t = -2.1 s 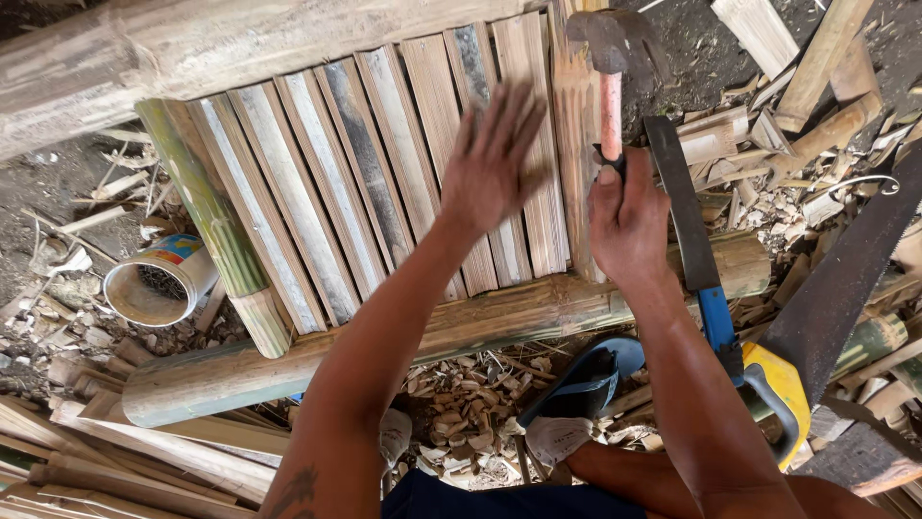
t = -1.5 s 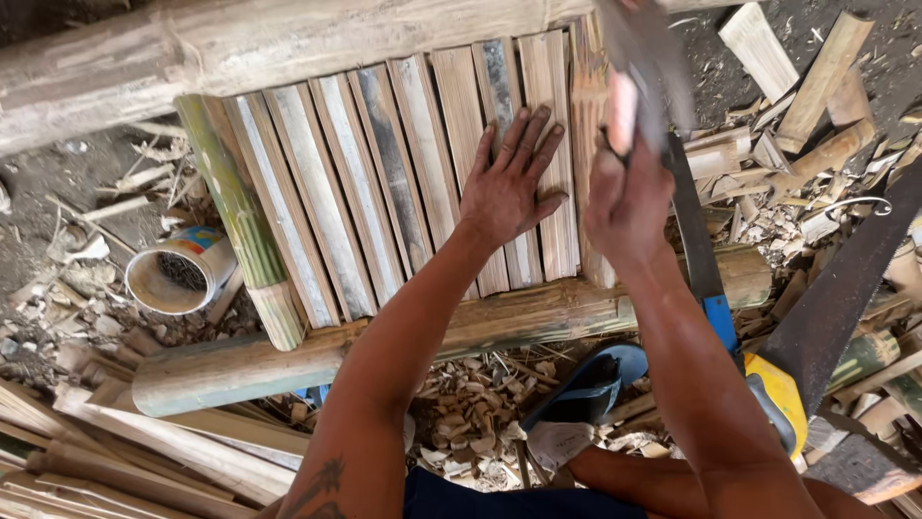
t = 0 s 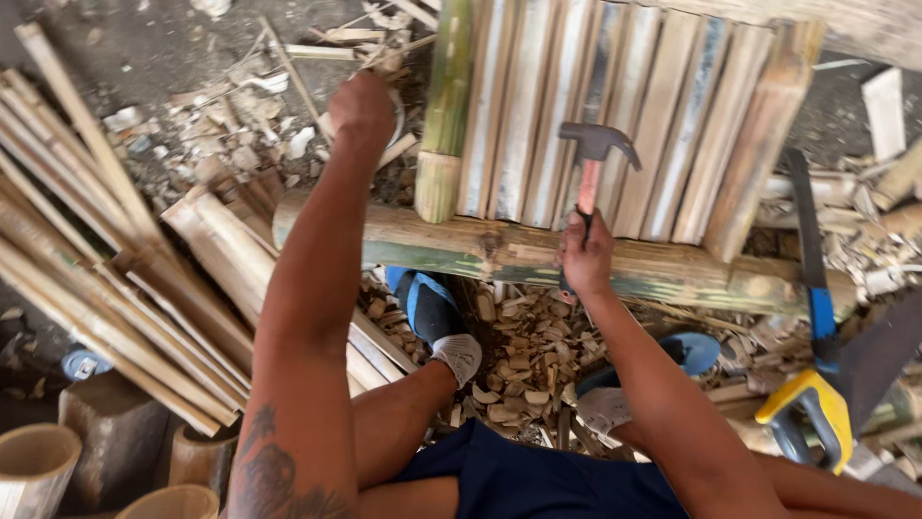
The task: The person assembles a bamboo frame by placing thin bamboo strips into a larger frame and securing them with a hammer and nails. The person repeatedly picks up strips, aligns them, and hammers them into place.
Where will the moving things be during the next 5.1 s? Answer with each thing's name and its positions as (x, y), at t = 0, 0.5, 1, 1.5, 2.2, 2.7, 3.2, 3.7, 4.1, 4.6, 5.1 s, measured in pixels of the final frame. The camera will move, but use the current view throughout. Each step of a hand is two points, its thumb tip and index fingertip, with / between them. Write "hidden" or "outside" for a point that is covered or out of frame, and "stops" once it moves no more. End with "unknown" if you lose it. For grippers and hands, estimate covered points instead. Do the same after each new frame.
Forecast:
claw hammer: (588, 193) (580, 190) (581, 194) (732, 279) (714, 264) (719, 265) (685, 259) (554, 312) hidden hidden hidden
long bamboo strip: hidden hidden hidden hidden hidden hidden hidden hidden (304, 332) (268, 312) (225, 229)
left hand: (375, 97)/(370, 100) (374, 107)/(368, 104) (482, 89)/(496, 79) (704, 231)/(706, 230) (699, 231)/(730, 196) (669, 221)/(720, 189) (677, 231)/(718, 190) (368, 136)/(366, 124) (244, 237)/(246, 236) (281, 303)/(253, 294) (194, 242)/(180, 222)
right hand: (574, 217)/(568, 221) (576, 208)/(571, 211) (594, 223)/(584, 226) (758, 322)/(764, 318) (736, 297)/(737, 302) (730, 295)/(733, 298) (702, 311)/(717, 309) (572, 331)/(575, 315) (426, 310)/(424, 295) (408, 331)/(414, 316) (478, 282)/(477, 266)

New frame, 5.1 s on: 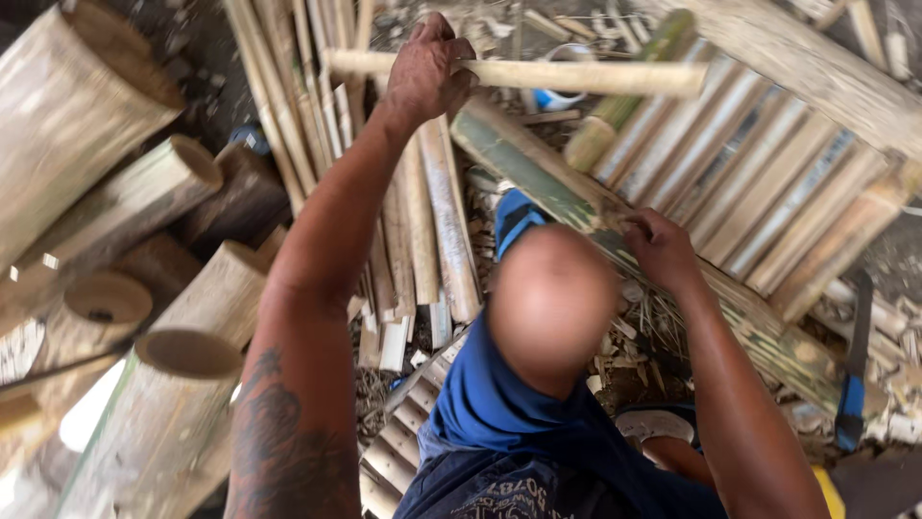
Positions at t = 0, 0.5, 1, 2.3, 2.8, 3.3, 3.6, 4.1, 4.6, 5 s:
blue-handled machete: (857, 358) (857, 358) (868, 373) (842, 366) (824, 371) outside (826, 366) (766, 281) (714, 235) (704, 229)
long bamboo strip: (511, 74) (887, 276) (777, 339) (702, 331) (708, 327) (830, 194) (841, 204) (726, 209) (709, 166) (700, 166)
left hand: (461, 80)/(464, 61) (784, 255)/(785, 243) (824, 381)/(838, 350) (762, 356)/(796, 348) (770, 354)/(784, 345) (842, 312)/(877, 334) (849, 317)/(885, 342) (730, 163)/(727, 135) (679, 178)/(721, 176) (666, 187)/(704, 189)
right hand: (627, 230)/(628, 221) (850, 290)/(849, 277) (856, 424)/(888, 442) (813, 408)/(845, 421) (804, 406)/(823, 416) outside (804, 412)/(817, 419) (735, 325)/(745, 324) (698, 284)/(708, 277) (689, 279)/(704, 273)

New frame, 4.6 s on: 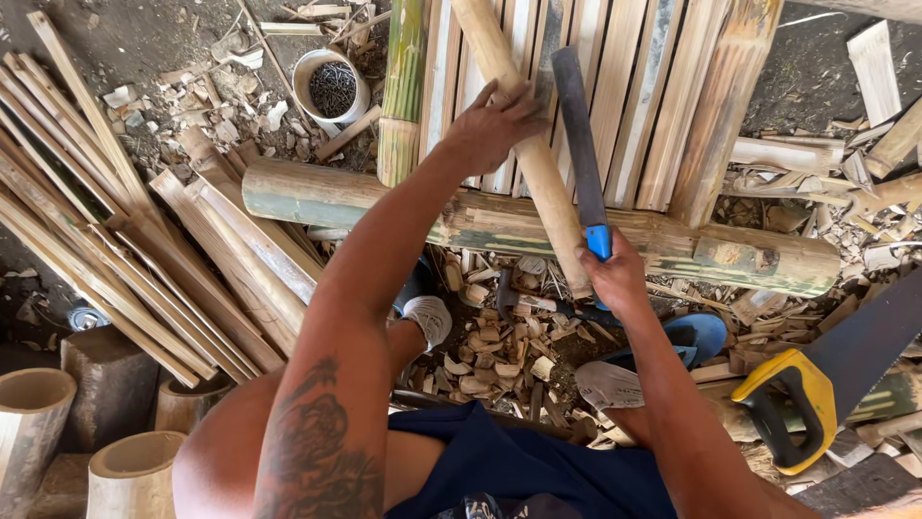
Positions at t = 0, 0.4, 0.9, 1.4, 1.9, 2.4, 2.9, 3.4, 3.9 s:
blue-handled machete: (585, 170) (571, 169) (606, 183) (642, 235) (639, 229) (663, 227) (819, 265) (921, 298) (794, 275)
long bamboo strip: (521, 123) (513, 127) (514, 132) (515, 127) (513, 130) (516, 131) (650, 230) (718, 301) (711, 311)
left hand: (508, 144)/(544, 121) (499, 161)/(538, 141) (500, 162)/(542, 142) (499, 161)/(541, 138) (500, 161)/(541, 142) (501, 160)/(540, 142) (639, 249)/(669, 204) (700, 326)/(695, 299) (697, 338)/(685, 303)
right hand: (577, 249)/(586, 233) (567, 248)/(579, 232) (608, 254)/(626, 237) (678, 249)/(689, 247) (669, 239)/(685, 238) (710, 235)/(696, 226) (798, 326)/(828, 318) (831, 359)/(865, 353) (763, 323)/(791, 320)

